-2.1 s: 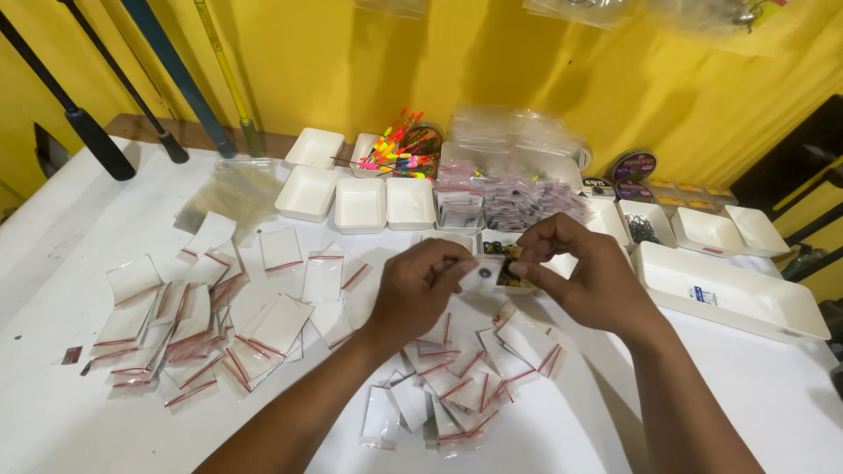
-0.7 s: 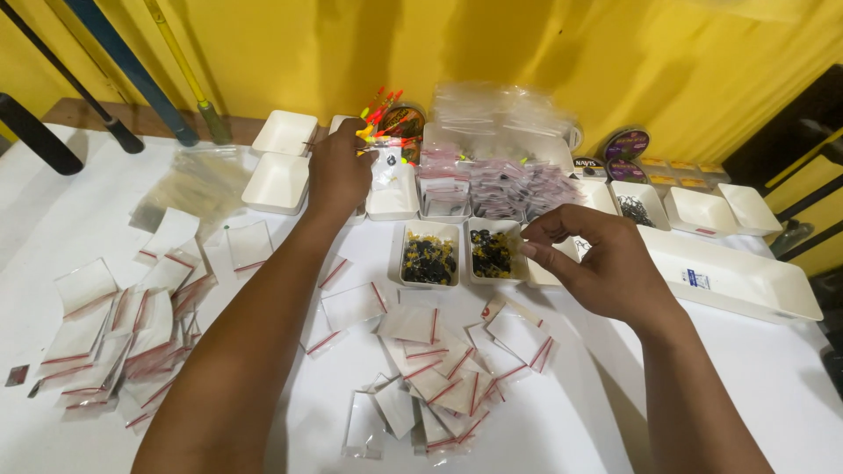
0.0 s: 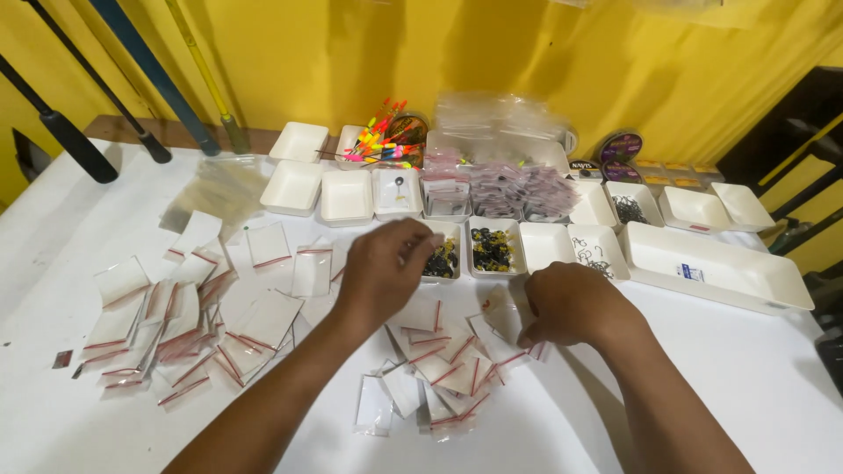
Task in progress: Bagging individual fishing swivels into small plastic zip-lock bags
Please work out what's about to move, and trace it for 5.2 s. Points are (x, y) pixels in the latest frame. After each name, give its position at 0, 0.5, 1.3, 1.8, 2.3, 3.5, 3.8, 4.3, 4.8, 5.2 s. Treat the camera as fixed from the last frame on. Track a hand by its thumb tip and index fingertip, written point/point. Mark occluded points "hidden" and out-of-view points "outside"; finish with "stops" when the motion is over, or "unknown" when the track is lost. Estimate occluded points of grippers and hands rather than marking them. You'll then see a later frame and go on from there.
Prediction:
small zip-lock bag with white card: (507, 317) (502, 311) (465, 263) (466, 257) (464, 259) (460, 263) (457, 265) (459, 268) (452, 265) (450, 277)
left hand: (432, 241)/(433, 237) (496, 313)/(493, 275) (446, 261)/(450, 259) (449, 259)/(452, 250) (455, 265)/(456, 261) (447, 262)/(452, 258) (457, 271)/(454, 239) (473, 287)/(465, 239) (454, 278)/(456, 233) (453, 291)/(458, 243)
right hand: (532, 338)/(543, 323) (524, 309)/(535, 306) (502, 276)/(505, 255) (486, 272)/(492, 253) (479, 261)/(491, 252) (470, 274)/(471, 256) (480, 261)/(484, 255) (470, 260)/(472, 259) (459, 276)/(459, 260) (444, 292)/(440, 271)

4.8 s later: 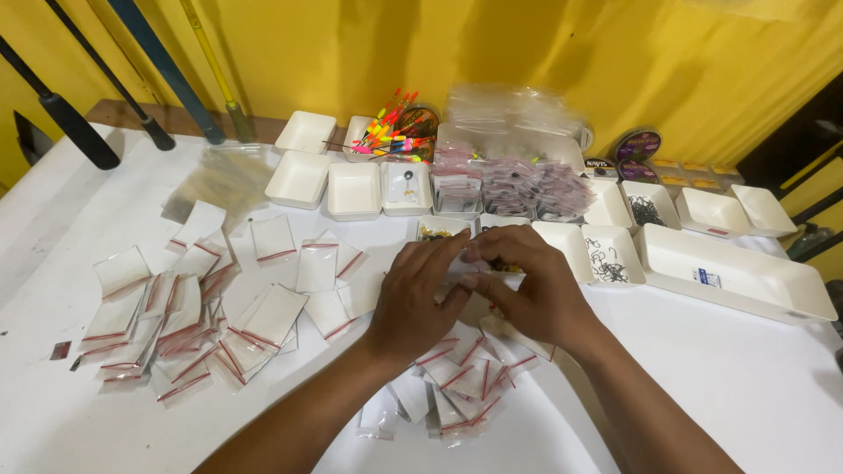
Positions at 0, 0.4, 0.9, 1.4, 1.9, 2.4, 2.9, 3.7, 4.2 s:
right hand: (470, 277)/(470, 261) (454, 294)/(450, 271) (460, 288)/(455, 274) (529, 247)/(523, 235) (509, 256)/(525, 260) (521, 247)/(527, 252) (530, 233)/(536, 237) (503, 263)/(501, 254) (514, 239)/(510, 230)

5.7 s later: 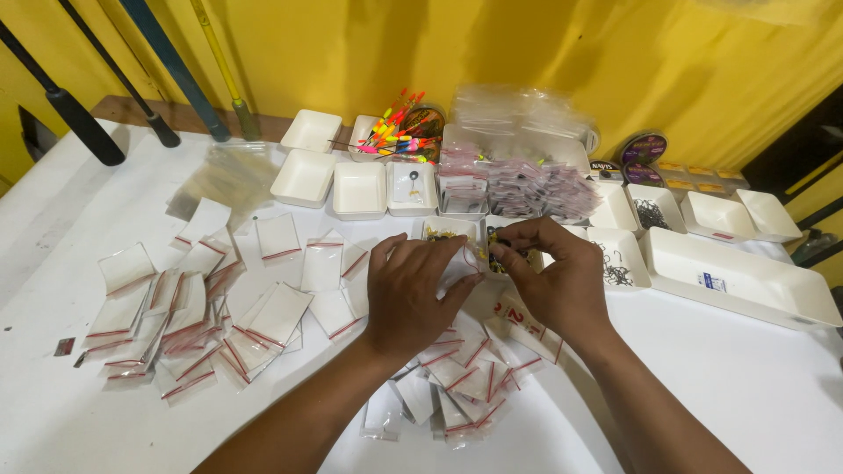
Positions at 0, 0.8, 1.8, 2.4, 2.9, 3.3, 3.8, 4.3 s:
small zip-lock bag with white card: (461, 265) (458, 264) (399, 171) (414, 183) stops
black and brass fishing swivel: (491, 246) (459, 268) (403, 162) (419, 181) (422, 186) stops
small zip-lock bag with red-printed card: (518, 316) (518, 316) (518, 316) (518, 316) (518, 316) (514, 312) (513, 315) (498, 294)
left hand: (472, 273)/(465, 238) (474, 270)/(458, 232) (383, 153)/(377, 150) (404, 169)/(399, 149) (409, 162)/(402, 144) (469, 222)/(459, 191) (504, 328)/(507, 302) (501, 290)/(494, 274)
right hand: (500, 249)/(502, 232) (490, 251)/(487, 240) (548, 215)/(553, 199) (544, 219)/(547, 207) (546, 282)/(546, 280) (524, 338)/(541, 307) (528, 335)/(543, 309) (529, 304)/(519, 293)

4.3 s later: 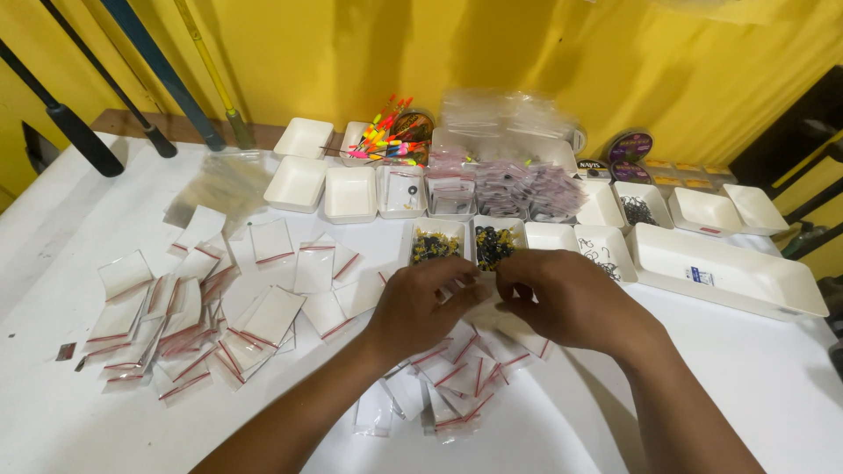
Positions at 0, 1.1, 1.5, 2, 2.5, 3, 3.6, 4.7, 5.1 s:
small zip-lock bag with red-printed card: (485, 292) (467, 259) (465, 265) (463, 270) (461, 272) (463, 270) (459, 271) (457, 284) (440, 261)
left hand: (487, 288)/(481, 273) (456, 264)/(449, 265) (445, 253)/(453, 257) (447, 269)/(457, 263) (444, 269)/(455, 267) (443, 266)/(458, 265) (462, 278)/(461, 241) (464, 287)/(463, 250) (455, 266)/(447, 235)
right hand: (515, 301)/(506, 291) (509, 239)/(501, 229) (490, 250)/(485, 238) (470, 272)/(476, 267) (464, 280)/(471, 273) (465, 275)/(488, 278) (463, 266)/(457, 263) (451, 306)/(448, 261) (500, 240)/(502, 234)

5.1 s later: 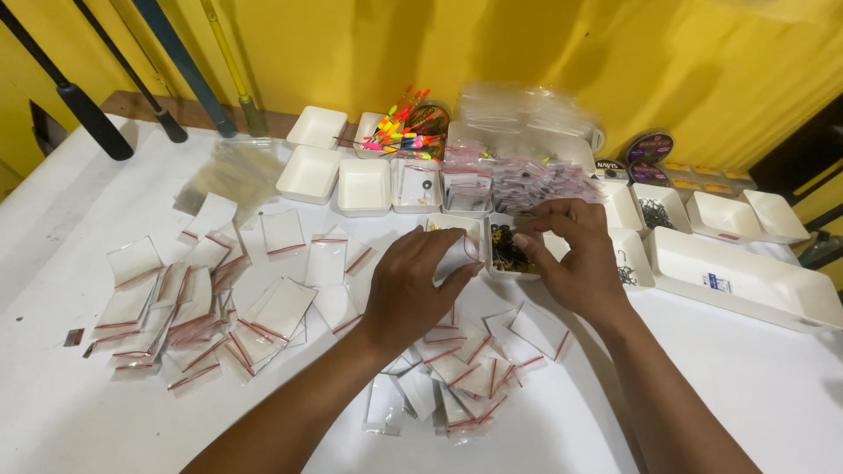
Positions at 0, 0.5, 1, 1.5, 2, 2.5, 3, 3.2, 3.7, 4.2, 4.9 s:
small zip-lock bag with red-printed card: (457, 257) (461, 256) (461, 260) (464, 262) (468, 265) (466, 266) (441, 228) (410, 181) (422, 186) (427, 186) (421, 183)
black and brass fishing swivel: hidden hidden (523, 238) (499, 251) (476, 254) (472, 268) (451, 221) (415, 173) (426, 181) stops
small zip-lock bag with white card: (541, 330) (541, 330) (541, 330) (541, 330) (541, 330) (541, 330) (541, 330) (541, 330) (541, 330) (555, 334) (518, 290)
left hand: (473, 262)/(465, 231) (470, 272)/(468, 239) (473, 270)/(468, 238) (474, 271)/(470, 238) (478, 278)/(476, 242) (478, 279)/(471, 241) (435, 210)/(427, 207) (399, 164)/(387, 162) (412, 171)/(401, 157) (423, 167)/(407, 147) (529, 317)/(529, 269)
right hand: (519, 238)/(520, 232) (514, 248)/(514, 241) (531, 239)/(527, 231) (512, 250)/(513, 233) (497, 260)/(487, 240) (497, 271)/(497, 246) (518, 244)/(528, 219) (545, 225)/(560, 206) (549, 224)/(562, 209) (555, 332)/(560, 309) (526, 304)/(526, 288)

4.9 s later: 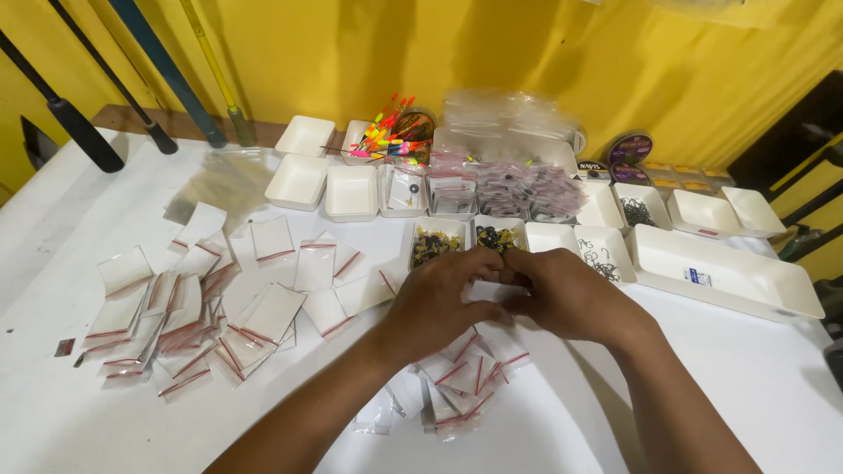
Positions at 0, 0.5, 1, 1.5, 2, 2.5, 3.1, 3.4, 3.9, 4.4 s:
small zip-lock bag with white card: (497, 288) (468, 255) (469, 254) (471, 261) (449, 247) (450, 250) stops
black and brass fishing swivel: hidden hidden hidden hidden hidden hidden (499, 222) (517, 212) (521, 214) (497, 229)
left hand: (511, 314)/(509, 268) (459, 244)/(458, 244) (464, 251)/(467, 241) (485, 273)/(479, 229) (464, 255)/(452, 221) (462, 259)/(454, 226) stops
right hand: (509, 302)/(510, 287) (510, 275)/(514, 248) (488, 268)/(479, 257) (478, 266)/(467, 258) (517, 231)/(516, 220) (495, 251)/(497, 237) (503, 220)/(506, 215) (523, 209)/(523, 204) (529, 215)/(529, 202) (504, 229)/(506, 216)

